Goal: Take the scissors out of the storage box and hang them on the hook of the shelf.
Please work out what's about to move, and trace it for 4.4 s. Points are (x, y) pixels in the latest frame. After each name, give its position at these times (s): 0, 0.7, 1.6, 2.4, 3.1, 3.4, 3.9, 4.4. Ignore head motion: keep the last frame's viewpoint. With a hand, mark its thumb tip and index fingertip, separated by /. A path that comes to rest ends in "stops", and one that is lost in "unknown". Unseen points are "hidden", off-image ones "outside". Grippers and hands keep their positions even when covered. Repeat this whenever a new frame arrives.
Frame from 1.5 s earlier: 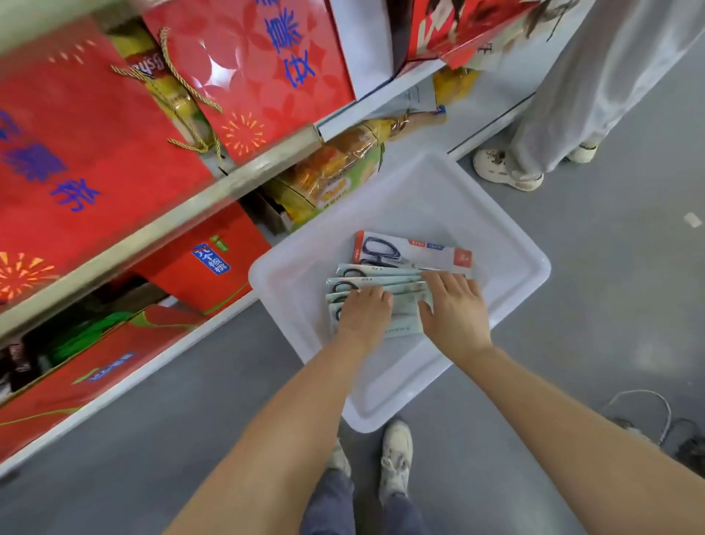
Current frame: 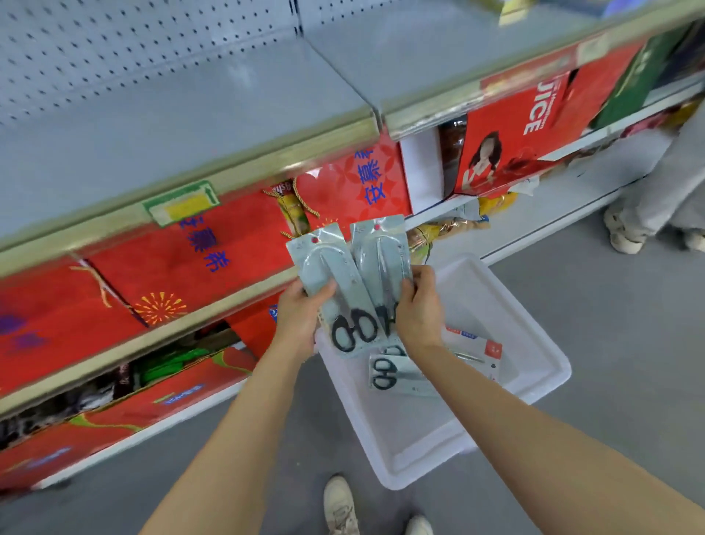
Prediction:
black scissors in pale blue pack: (334, 290) outside outside outside hidden hidden hidden hidden
black scissors in pale blue pack: (383, 278) (129, 38) outside outside outside outside outside outside
left hand: (337, 286)/(336, 276) outside outside unknown
right hand: (410, 278)/(406, 275) outside outside outside outside outside outside (385, 168)/(377, 133)

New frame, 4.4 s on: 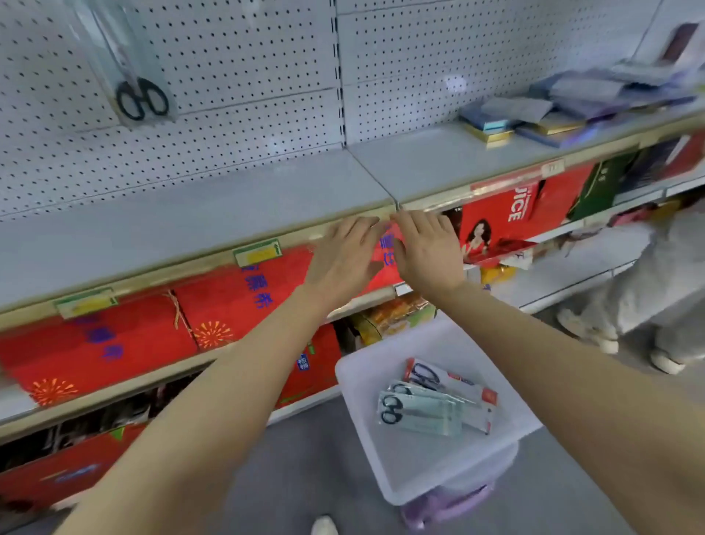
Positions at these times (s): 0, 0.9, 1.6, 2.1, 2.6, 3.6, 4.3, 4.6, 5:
black scissors in pale blue pack: (420, 414) (420, 414) (417, 371) (358, 333) (256, 254) (111, 50) (110, 51) (63, 29) hidden
black scissors in pale blue pack: (425, 394) (425, 394) (437, 366) (409, 329) (318, 245) (165, 78) (133, 52) (105, 42) (96, 35)
left hand: (377, 269)/(378, 231) (419, 429)/(431, 389) (427, 366)/(414, 358) (359, 318)/(351, 311) (252, 225)/(233, 225) (104, 21)/(91, 16) (110, 34)/(97, 43) outside (92, 16)/outside
right hand: (402, 240)/(398, 221) (469, 425)/(465, 408) (438, 373)/(440, 368) (424, 325)/(420, 322) (333, 227)/(334, 229) (194, 62)/(196, 71) (166, 38)/(167, 46) (136, 31)/(140, 38) (129, 29)/(132, 39)

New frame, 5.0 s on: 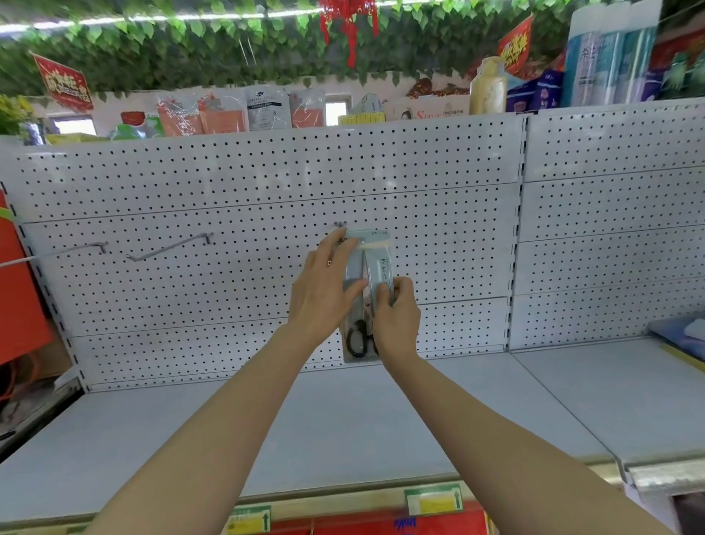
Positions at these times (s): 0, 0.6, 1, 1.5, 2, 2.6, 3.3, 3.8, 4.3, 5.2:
left hand: (363, 276)/(352, 236) (360, 281)/(350, 243) (362, 287)/(346, 244) (504, 423)/(495, 355) outside outside outside outside outside outside
right hand: (386, 284)/(384, 290) (375, 285)/(374, 294) (392, 291)/(407, 280) (540, 406)/(548, 367) outside outside outside unknown

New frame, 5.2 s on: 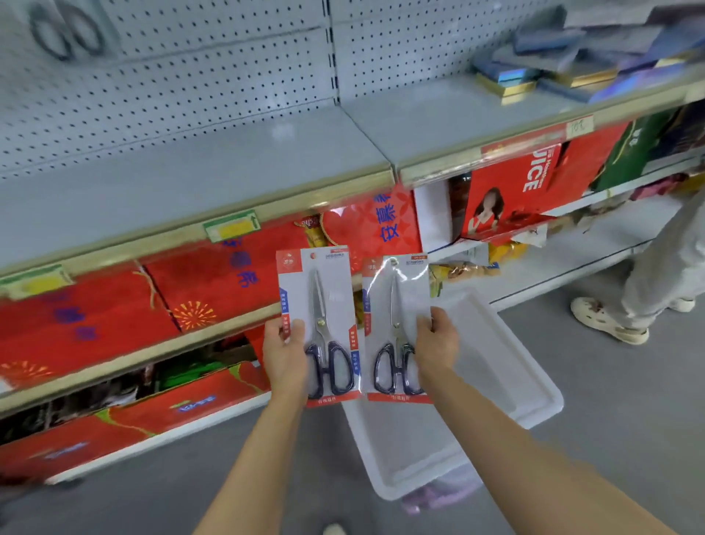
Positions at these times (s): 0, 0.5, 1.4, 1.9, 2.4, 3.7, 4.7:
large scissors on red and white card: (319, 325) (44, 293) outside outside outside outside hidden
large scissors on red and white card: (398, 329) (198, 260) outside outside outside outside outside
left hand: (296, 320)/(296, 321) outside outside outside outside outside outside
right hand: (426, 320)/(419, 322) (235, 233)/(221, 243) outside outside outside outside outside

